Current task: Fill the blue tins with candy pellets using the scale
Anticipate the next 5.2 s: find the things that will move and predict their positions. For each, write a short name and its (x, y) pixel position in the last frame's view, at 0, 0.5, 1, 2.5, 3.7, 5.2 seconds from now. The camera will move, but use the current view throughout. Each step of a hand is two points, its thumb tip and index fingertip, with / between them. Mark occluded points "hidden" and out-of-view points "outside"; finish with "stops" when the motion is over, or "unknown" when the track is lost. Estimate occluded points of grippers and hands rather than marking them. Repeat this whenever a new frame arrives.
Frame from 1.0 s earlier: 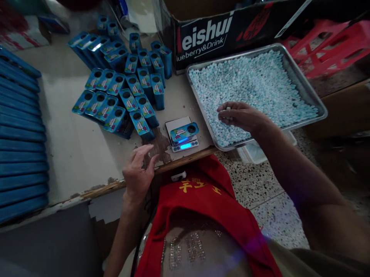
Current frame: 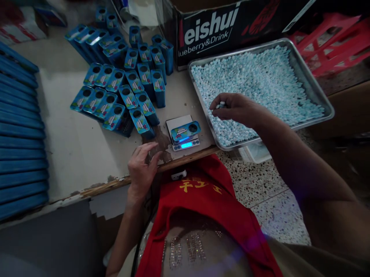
blue candy tin: (186, 132) (186, 132) (186, 132) (186, 132) (186, 132) outside
handful of candy pellets: (220, 105) (202, 120) hidden hidden hidden hidden
left hand: (160, 151)/(158, 145) (158, 152)/(157, 146) (160, 153)/(159, 148) (187, 127)/(191, 126) (227, 120)/(231, 120) outside
right hand: (207, 115)/(211, 112) (194, 126)/(189, 128) (194, 124)/(191, 125) (209, 118)/(211, 115) (241, 93)/(247, 95) unknown

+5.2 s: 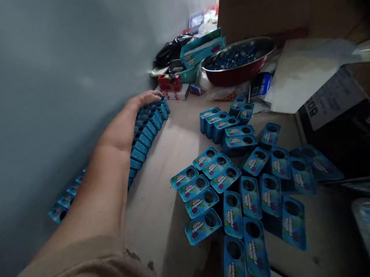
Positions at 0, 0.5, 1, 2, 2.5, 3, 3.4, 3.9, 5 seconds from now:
blue candy tin: (234, 259) (234, 259) (234, 259) outside outside stops
left hand: (164, 94)/(164, 96) (178, 98)/(172, 100) (181, 220)/(169, 200) outside outside outside outside outside outside

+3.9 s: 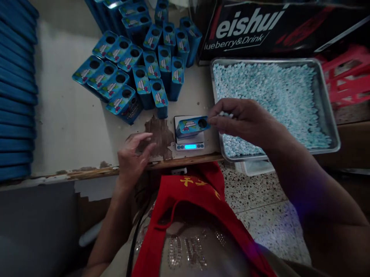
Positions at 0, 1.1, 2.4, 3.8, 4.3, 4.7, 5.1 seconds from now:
left hand: (154, 143)/(152, 135) (157, 146)/(158, 141) (185, 169)/(190, 171) unknown
right hand: (204, 122)/(210, 125) (226, 142)/(233, 145) (198, 168)/(194, 168) (193, 166)/(188, 166) (192, 165)/(187, 167) (204, 178)/(202, 180) (209, 180)/(202, 180)

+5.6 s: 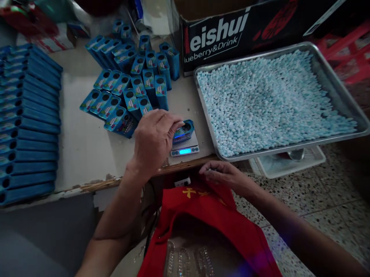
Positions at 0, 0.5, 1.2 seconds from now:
left hand: (184, 122)/(182, 123) (204, 126)/(212, 101) (188, 126)/(177, 104)
right hand: (201, 171)/(199, 176) (247, 118)/(242, 112) (234, 113)/(234, 110)

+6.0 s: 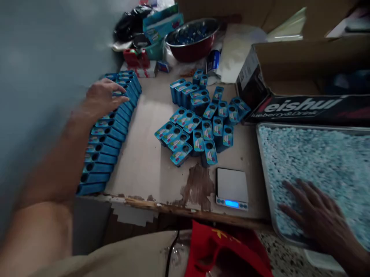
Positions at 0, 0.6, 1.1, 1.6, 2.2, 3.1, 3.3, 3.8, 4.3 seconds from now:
blue candy tin: (210, 153) (209, 150) (244, 179) (250, 182) (252, 183) (310, 172) (313, 172) (244, 181) (249, 186)
handful of candy pellets: hidden hidden (342, 184) (323, 178) (303, 176) outside outside hidden hidden
left hand: (132, 98)/(127, 95) (209, 158)/(206, 149) (237, 186)/(244, 171) (227, 186)/(228, 169) (241, 192)/(231, 169) (299, 178)/(306, 165) (296, 175)/(302, 162) (243, 186)/(231, 170) (221, 184)/(213, 167)
right hand: (285, 203)/(273, 186) (295, 177)/(305, 181) (342, 169)/(343, 178) (321, 160)/(326, 166) (308, 157)/(300, 165) outside outside (297, 172)/(302, 175) (288, 185)/(290, 185)

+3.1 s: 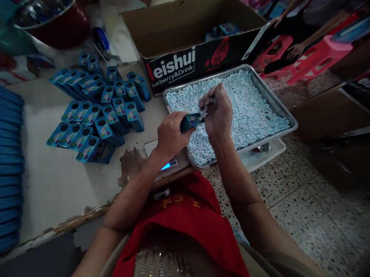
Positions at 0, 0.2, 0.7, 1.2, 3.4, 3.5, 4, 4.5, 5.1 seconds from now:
blue candy tin: (190, 122) (191, 120) (152, 151) (154, 154) (11, 250) (21, 248) (8, 243) stops
blue candy tin: (132, 112) (132, 112) (132, 112) (132, 112) hidden hidden (163, 148) stops
handful of candy pellets: (204, 111) (220, 99) hidden hidden hidden hidden hidden hidden hidden
left hand: (193, 128)/(190, 117) (191, 127)/(187, 116) (158, 155)/(150, 147) (144, 164)/(134, 153) (15, 254)/(9, 246) (6, 260)/(5, 254) unknown
right hand: (215, 75)/(206, 93) (226, 74)/(216, 91) (191, 125)/(196, 125) (171, 138)/(175, 138) unknown

